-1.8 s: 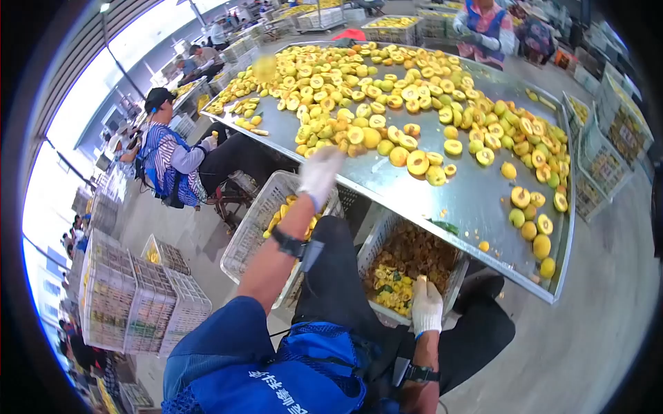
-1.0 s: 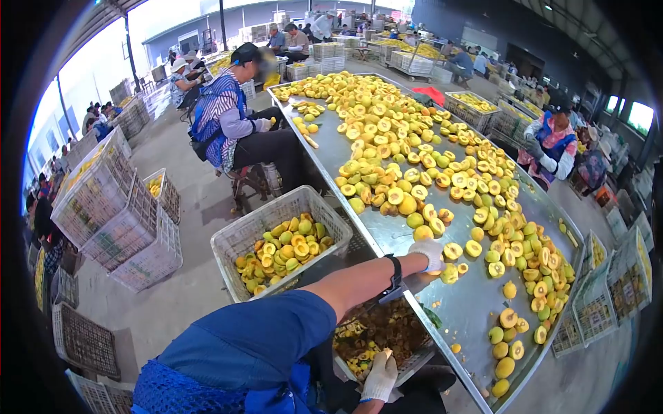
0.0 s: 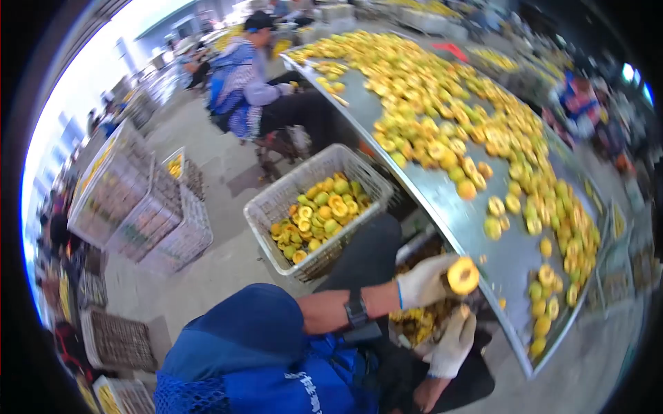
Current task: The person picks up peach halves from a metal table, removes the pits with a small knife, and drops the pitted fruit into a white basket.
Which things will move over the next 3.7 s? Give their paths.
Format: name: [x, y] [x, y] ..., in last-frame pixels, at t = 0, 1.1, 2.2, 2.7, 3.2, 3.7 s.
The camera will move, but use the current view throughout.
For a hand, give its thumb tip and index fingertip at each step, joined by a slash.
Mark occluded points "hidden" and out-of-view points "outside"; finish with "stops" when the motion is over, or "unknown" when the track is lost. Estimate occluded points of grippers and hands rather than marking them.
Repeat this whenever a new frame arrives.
small wooden-handled pitting knife: [464, 312] [452, 295] [448, 311] [449, 309] [438, 318] [444, 309]
orange-yellow peach half: [463, 276] [457, 281] [462, 299] [461, 296] [407, 205] hidden
left hand: [459, 263]/[471, 264] [458, 271]/[462, 275] [476, 282]/[473, 300] [473, 273]/[473, 299] [408, 193]/[406, 194] [472, 211]/[469, 198]
right hand: [463, 313]/[456, 310] [444, 299]/[445, 292] [455, 308]/[445, 322] [460, 312]/[441, 319] [452, 305]/[437, 310] [442, 304]/[436, 307]

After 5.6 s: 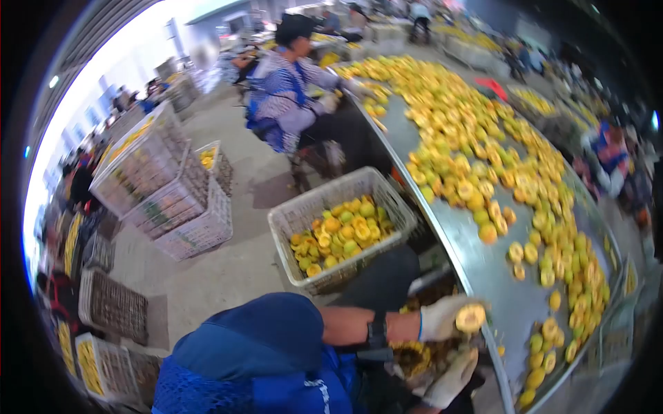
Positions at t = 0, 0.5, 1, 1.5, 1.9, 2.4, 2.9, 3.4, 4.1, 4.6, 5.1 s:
small wooden-handled pitting knife: [471, 354] [458, 337] [461, 332] [460, 337] [461, 340] [458, 340] [460, 339] [458, 346] [449, 363] [453, 351] [454, 350]
pale yellow peach half: [470, 318] [463, 316] [466, 325] [465, 324] [464, 328] [463, 330] [470, 333] [472, 340] [470, 353] [470, 346] [469, 342]
left hand: [477, 304]/[489, 305] [469, 293]/[478, 308] [471, 301]/[479, 317] [470, 297]/[480, 318] [467, 297]/[480, 319] [466, 300]/[477, 322] [479, 307]/[483, 329] [488, 313]/[483, 339] [493, 332]/[481, 363] [493, 323]/[482, 350] [486, 320]/[476, 342]
right hand: [469, 354]/[468, 345] [450, 342]/[448, 341] [455, 337]/[458, 332] [451, 341]/[448, 336] [455, 345]/[454, 340] [453, 344]/[461, 340] [451, 345]/[446, 343] [453, 350]/[440, 357] [461, 364]/[438, 372] [450, 353]/[435, 354] [447, 350]/[439, 347]

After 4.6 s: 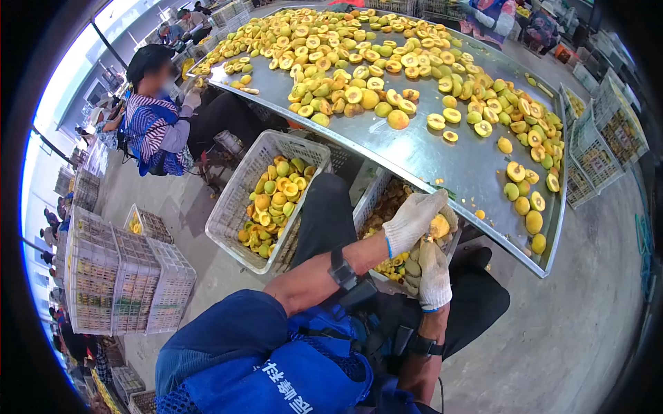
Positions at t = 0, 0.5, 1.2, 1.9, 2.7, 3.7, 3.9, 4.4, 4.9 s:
small wooden-handled pitting knife: [428, 240] [430, 238] [436, 242] [432, 236] [499, 255] [488, 157] [535, 139] [557, 142] [511, 121]
pale yellow peach half: [438, 226] [437, 223] [383, 181] hidden hidden hidden hidden hidden hidden
red-blushed orange peach half: [398, 119] [398, 119] [398, 119] [398, 119] [398, 119] [401, 125] [409, 132] stops
large golden peach half: [534, 221] [534, 221] [534, 221] [534, 221] [534, 221] [473, 174] [433, 178] stops
small yellow peach half: [538, 243] [538, 243] [538, 243] [538, 243] [538, 243] [488, 191] [455, 197] stops
heap of yellow and green peach halves: [488, 105] [488, 105] [488, 105] [488, 105] [488, 105] [488, 105] [488, 105] [493, 106] [488, 125]
left hand: [445, 191]/[453, 222] [439, 193]/[446, 219] [371, 144]/[394, 168] [433, 219]/[430, 218] [480, 185]/[473, 184] [399, 108]/[392, 99] [424, 88]/[420, 81] [467, 79]/[453, 74] [482, 110]/[478, 96]
right hand: [426, 244]/[414, 253] [423, 243]/[414, 244] [424, 246]/[437, 240] [426, 243]/[438, 231] [487, 252]/[487, 248] [492, 160]/[493, 152] [531, 142]/[536, 139] [550, 142]/[551, 142] [508, 122]/[510, 119]

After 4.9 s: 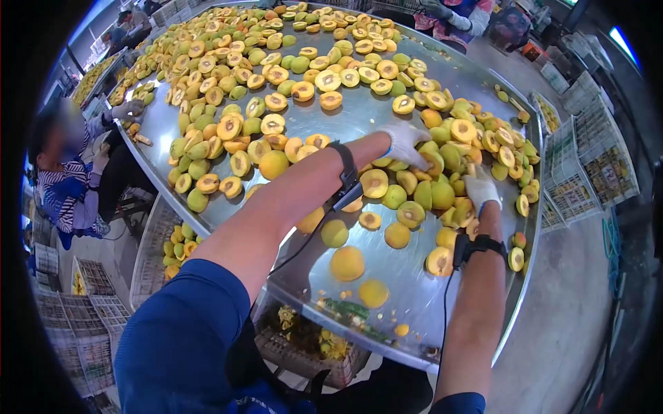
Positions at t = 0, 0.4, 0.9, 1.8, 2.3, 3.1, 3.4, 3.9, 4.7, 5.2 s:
small wooden-handled pitting knife: [471, 171] [430, 233] [412, 329] [308, 399] [299, 396] [293, 391] [294, 390] [290, 401] [322, 395] [325, 369]
yellow-green peach half: hidden hidden hidden [291, 384] [292, 385] [287, 393] [289, 397] [288, 408] [283, 357] [278, 350]
heap of yellow and green peach halves: [435, 181] [368, 247] [348, 269] [337, 289] stops
left hand: [427, 171]/[425, 138] [365, 248]/[382, 206] [377, 286]/[373, 269] [269, 366]/[302, 371] [275, 364]/[300, 372] [273, 370]/[300, 383] [280, 372]/[302, 392] [297, 393]/[307, 411] [291, 360]/[293, 343] [263, 325]/[284, 331]
right hand: [467, 174]/[470, 166] [421, 238]/[428, 223] [392, 335]/[403, 319] [300, 409]/[303, 403] [292, 406]/[297, 396] [284, 400]/[289, 393] [279, 398]/[283, 390] [293, 403]/[289, 409] [332, 388]/[313, 386] [324, 371]/[321, 371]

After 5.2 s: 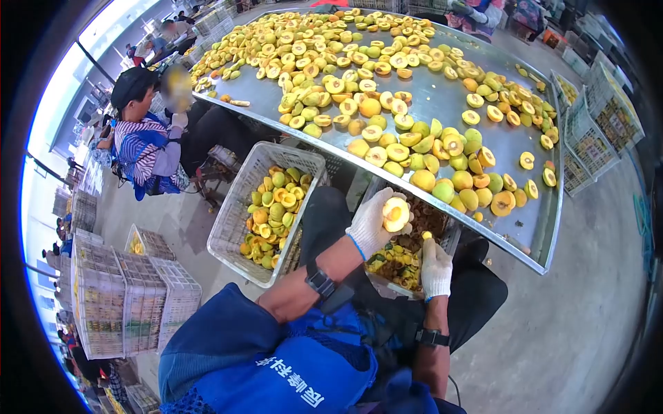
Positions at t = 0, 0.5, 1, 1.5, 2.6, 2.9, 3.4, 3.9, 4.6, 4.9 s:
small wooden-handled pitting knife: [428, 240] [435, 243] [420, 235] [415, 236] [407, 239] [408, 237] [423, 251] [420, 254] [432, 252] [439, 241]
yellow-green peach half: [395, 214] [400, 219] [416, 228] [402, 218] [404, 224] [403, 223] hidden hidden hidden hidden
yellow peach half with reddish pit: hidden hidden hidden hidden hidden hidden hidden hidden [374, 154] [407, 185]
left hand: [387, 188]/[401, 195] [412, 214]/[408, 202] [413, 211]/[420, 213] [393, 190]/[410, 200] [405, 195]/[417, 211] [398, 193]/[412, 209] [280, 157]/[285, 161] [358, 141]/[352, 138] [377, 143]/[373, 130] [396, 174]/[411, 162]
right hand: [428, 237]/[422, 249] [417, 242]/[414, 238] [406, 236]/[409, 233] [409, 242]/[410, 237] [401, 246]/[411, 236] [404, 248]/[416, 242] [416, 253]/[426, 250] [411, 257]/[419, 250] [425, 259]/[429, 247] [433, 252]/[435, 244]

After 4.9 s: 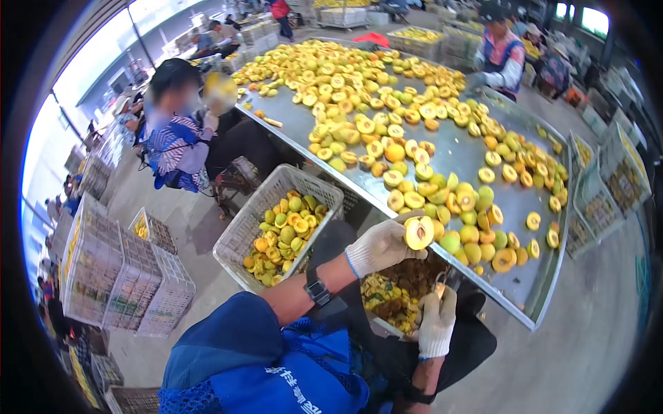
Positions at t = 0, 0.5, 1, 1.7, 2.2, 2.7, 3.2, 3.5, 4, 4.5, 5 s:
small wooden-handled pitting knife: [439, 287] [442, 287] [441, 272] [425, 285] [438, 289] [418, 274] [417, 273] [412, 275] [408, 280] [409, 284] [408, 286]
yellow peach half with reddish pit: [418, 232] [426, 256] [424, 267] [415, 281] [408, 261] [410, 262] [413, 264] [411, 263] [412, 265] [417, 269] [417, 272]
left hand: [410, 221]/[425, 211] [425, 250]/[437, 237] [416, 283]/[431, 259] [411, 255]/[425, 262] [396, 238]/[417, 248] [402, 241]/[421, 251] [406, 243]/[420, 251] [407, 245]/[418, 252] [408, 239]/[422, 254] [421, 243]/[429, 269] [424, 246]/[432, 273]
right hand: [432, 296]/[435, 289] [432, 289]/[437, 282] [429, 275]/[437, 270] [423, 285]/[428, 284] [430, 291]/[434, 291] [407, 281]/[419, 278] [408, 279]/[419, 277] [402, 282]/[412, 280] [398, 286]/[402, 283] [399, 290]/[395, 296] [406, 290]/[401, 306]

